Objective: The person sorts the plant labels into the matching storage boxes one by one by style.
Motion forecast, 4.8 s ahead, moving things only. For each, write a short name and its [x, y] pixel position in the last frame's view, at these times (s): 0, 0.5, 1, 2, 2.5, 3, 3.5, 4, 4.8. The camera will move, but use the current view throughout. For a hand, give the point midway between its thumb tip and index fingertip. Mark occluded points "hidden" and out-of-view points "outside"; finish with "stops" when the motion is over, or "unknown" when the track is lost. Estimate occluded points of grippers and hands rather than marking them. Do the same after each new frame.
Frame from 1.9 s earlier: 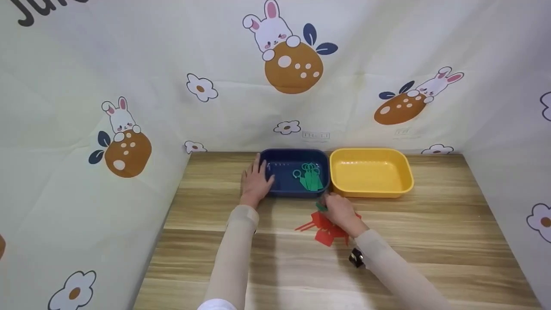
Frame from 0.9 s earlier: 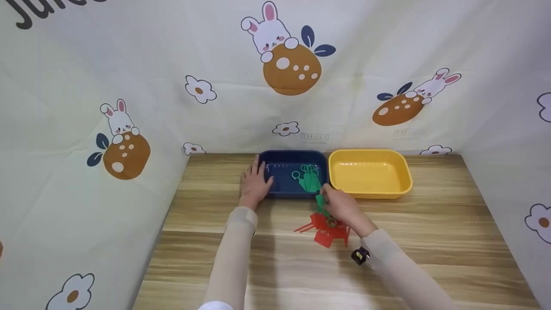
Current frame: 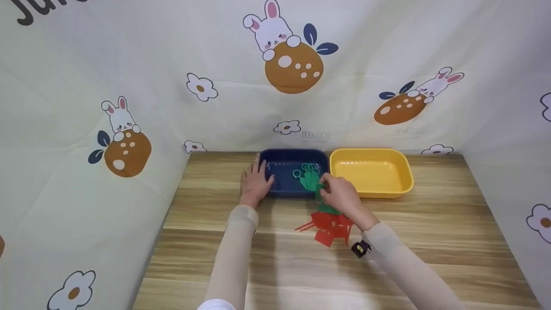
green ring-top plant label: [319, 194] [316, 188] [314, 183] [310, 184] [306, 182] stops
right hand: [317, 190] [313, 184] [312, 175] [304, 173] [301, 180] [303, 184] [305, 185] [306, 186] [313, 188]

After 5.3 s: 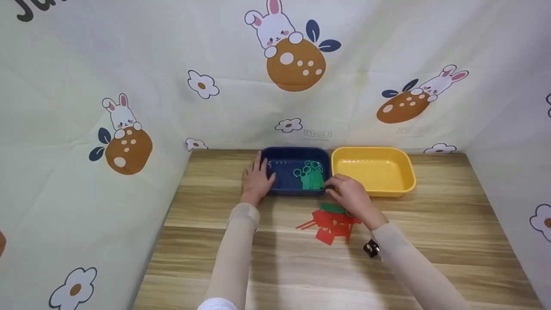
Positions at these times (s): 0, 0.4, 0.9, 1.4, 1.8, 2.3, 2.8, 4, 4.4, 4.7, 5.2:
green ring-top plant label: [332, 208] [332, 208] [332, 208] [327, 207] [328, 207] [328, 208] [327, 208] [323, 187] [324, 178] [319, 177] [314, 180]
right hand: [321, 191] [325, 197] [328, 204] [327, 209] [326, 210] [327, 211] [324, 210] [319, 192] [319, 179] [316, 173] [309, 179]

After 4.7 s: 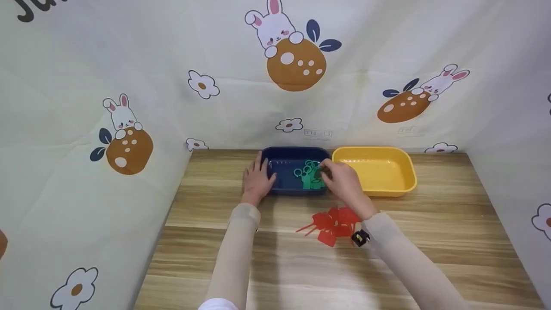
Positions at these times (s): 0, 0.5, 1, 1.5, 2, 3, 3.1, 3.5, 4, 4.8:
right hand: [317, 173] [310, 179] [311, 183] [330, 175] [365, 167] [392, 167] [392, 167] [387, 169] [386, 170] unknown

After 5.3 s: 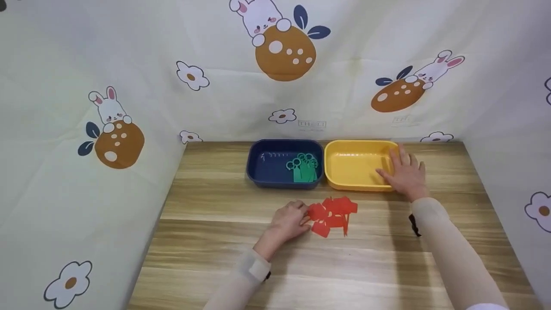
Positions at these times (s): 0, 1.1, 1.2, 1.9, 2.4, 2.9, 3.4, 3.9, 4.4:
red T-shaped plant label: [317, 210] [315, 211] [315, 211] [316, 208] [318, 206] [319, 207] [322, 205] [325, 201] [330, 190]
left hand: [305, 220] [300, 217] [300, 216] [300, 217] [300, 215] [301, 216] [305, 215] [308, 211] [314, 200]

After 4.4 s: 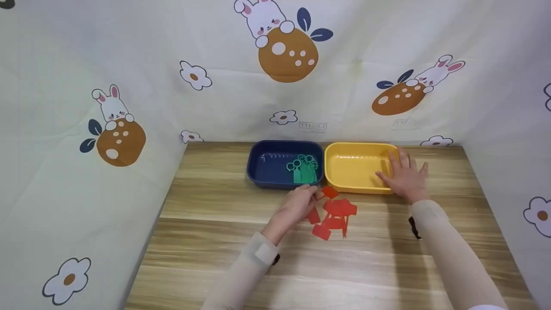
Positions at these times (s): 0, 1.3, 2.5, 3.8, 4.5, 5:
red T-shaped plant label: [330, 192] [354, 162] [357, 182] stops
left hand: [314, 202] [341, 172] [343, 179] [340, 183] [324, 197] [308, 213]

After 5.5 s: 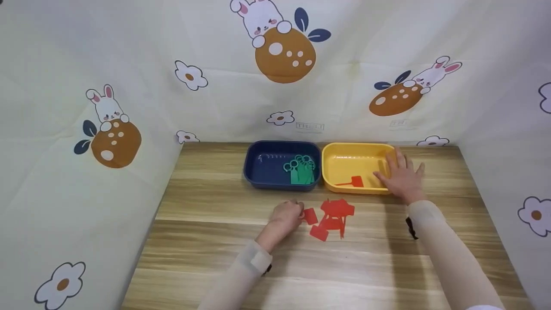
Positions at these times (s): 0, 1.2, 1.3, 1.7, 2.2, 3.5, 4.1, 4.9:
red T-shaped plant label: [310, 216] [311, 216] [312, 216] [314, 211] [319, 204] [337, 181] [349, 171] [359, 171]
left hand: [296, 220] [297, 217] [298, 218] [300, 216] [305, 207] [323, 185] [337, 175] [345, 173]

